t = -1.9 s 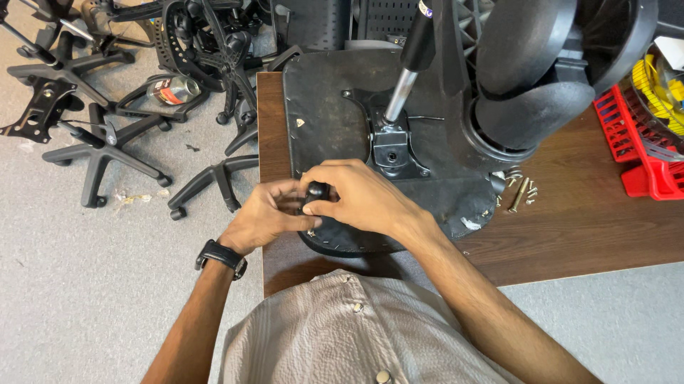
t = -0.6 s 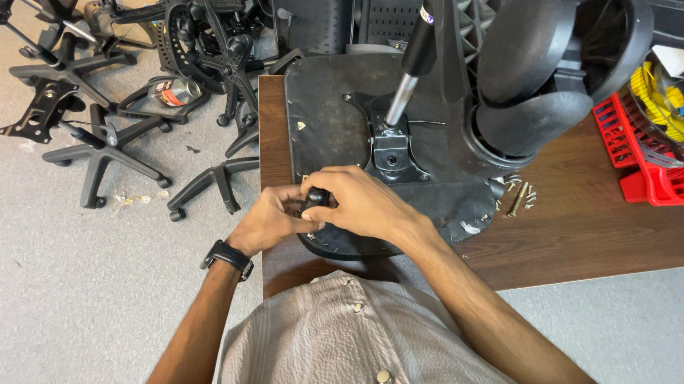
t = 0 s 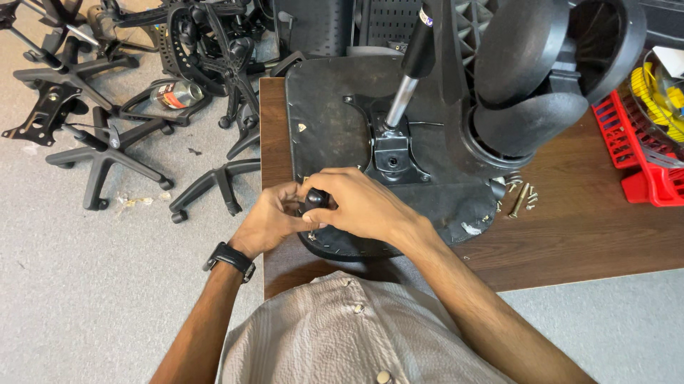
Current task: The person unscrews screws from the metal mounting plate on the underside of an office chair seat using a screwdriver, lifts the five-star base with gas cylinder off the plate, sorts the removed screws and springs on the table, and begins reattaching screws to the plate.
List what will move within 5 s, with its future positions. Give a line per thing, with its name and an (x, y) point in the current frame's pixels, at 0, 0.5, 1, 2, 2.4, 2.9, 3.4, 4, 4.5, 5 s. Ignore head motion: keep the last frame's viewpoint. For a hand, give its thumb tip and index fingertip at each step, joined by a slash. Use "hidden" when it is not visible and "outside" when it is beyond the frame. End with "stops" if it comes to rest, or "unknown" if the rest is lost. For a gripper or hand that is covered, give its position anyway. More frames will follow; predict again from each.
left hand: (319, 225)/(318, 202) (317, 224)/(316, 205) (312, 223)/(313, 207) (315, 225)/(317, 205) (311, 224)/(313, 208) (313, 225)/(315, 207) (315, 223)/(314, 205) (311, 222)/(316, 207) (310, 233)/(313, 219) (310, 236)/(307, 230)
right hand: (309, 219)/(307, 200) (308, 222)/(308, 205) (308, 221)/(308, 198) (304, 219)/(307, 198) (305, 218)/(311, 196) (303, 219)/(306, 200) (304, 220)/(304, 203) (302, 212)/(295, 189) (306, 215)/(313, 193) (312, 211)/(295, 197)

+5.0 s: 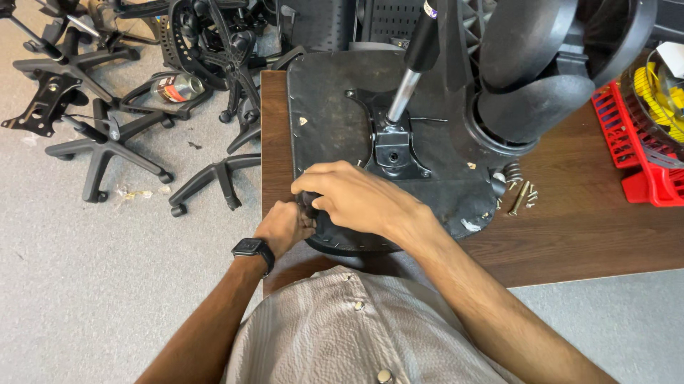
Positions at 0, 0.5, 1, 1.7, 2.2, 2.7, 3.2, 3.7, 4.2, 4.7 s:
right hand: (312, 205)/(295, 190) (308, 206)/(300, 193) (311, 210)/(299, 185) (312, 205)/(314, 194) (323, 203)/(321, 193) (316, 207)/(323, 197) (319, 201)/(315, 197) (316, 212)/(312, 206) (319, 218)/(312, 215) (331, 225)/(322, 222)

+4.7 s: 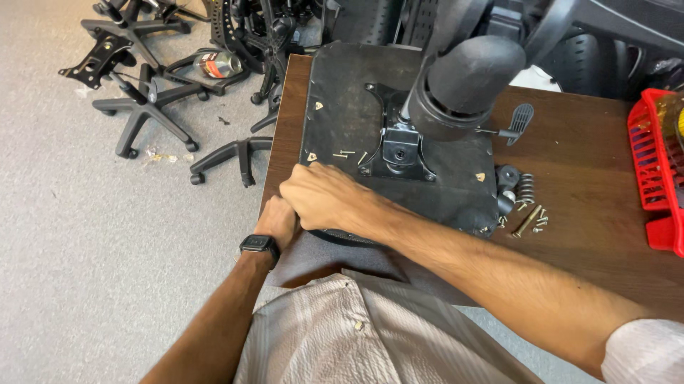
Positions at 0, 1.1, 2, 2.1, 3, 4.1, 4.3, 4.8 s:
right hand: (317, 205)/(309, 201) (293, 199)/(292, 194) (292, 203)/(290, 200) (296, 209)/(292, 204) (295, 200)/(293, 198) (308, 200)/(300, 199) (301, 203)/(296, 200) (295, 197)/(302, 191)

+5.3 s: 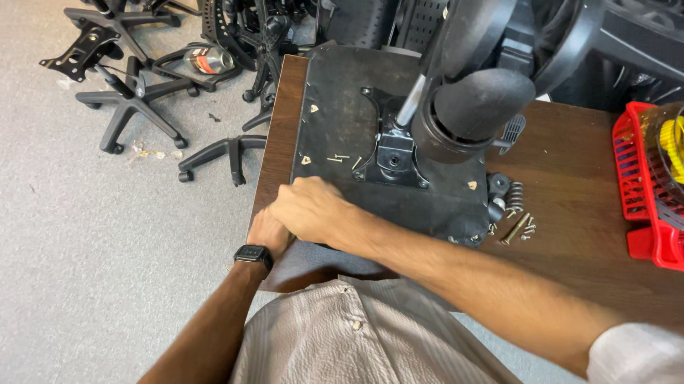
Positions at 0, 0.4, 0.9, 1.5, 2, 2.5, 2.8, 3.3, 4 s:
black-handled screwdriver: hidden hidden hidden (300, 208) (360, 176) (364, 168) stops
small silver screw: (335, 160) (335, 160) (335, 160) (335, 160) (335, 160) (348, 153) (338, 154) (320, 157) (302, 146)
left hand: (294, 219)/(292, 216) (294, 221)/(291, 221) (293, 218)/(291, 212) (293, 216)/(296, 208) (320, 175)/(322, 172) (335, 163)/(340, 157) (332, 168)/(333, 165) (314, 164)/(317, 151) (297, 147)/(298, 141)
right hand: (296, 216)/(294, 214) (288, 217)/(285, 215) (285, 207)/(284, 201) (314, 200)/(314, 198) (374, 177)/(373, 170) (374, 171)/(374, 166) (372, 173)/(373, 168) (374, 182)/(370, 171) (373, 177)/(373, 162)

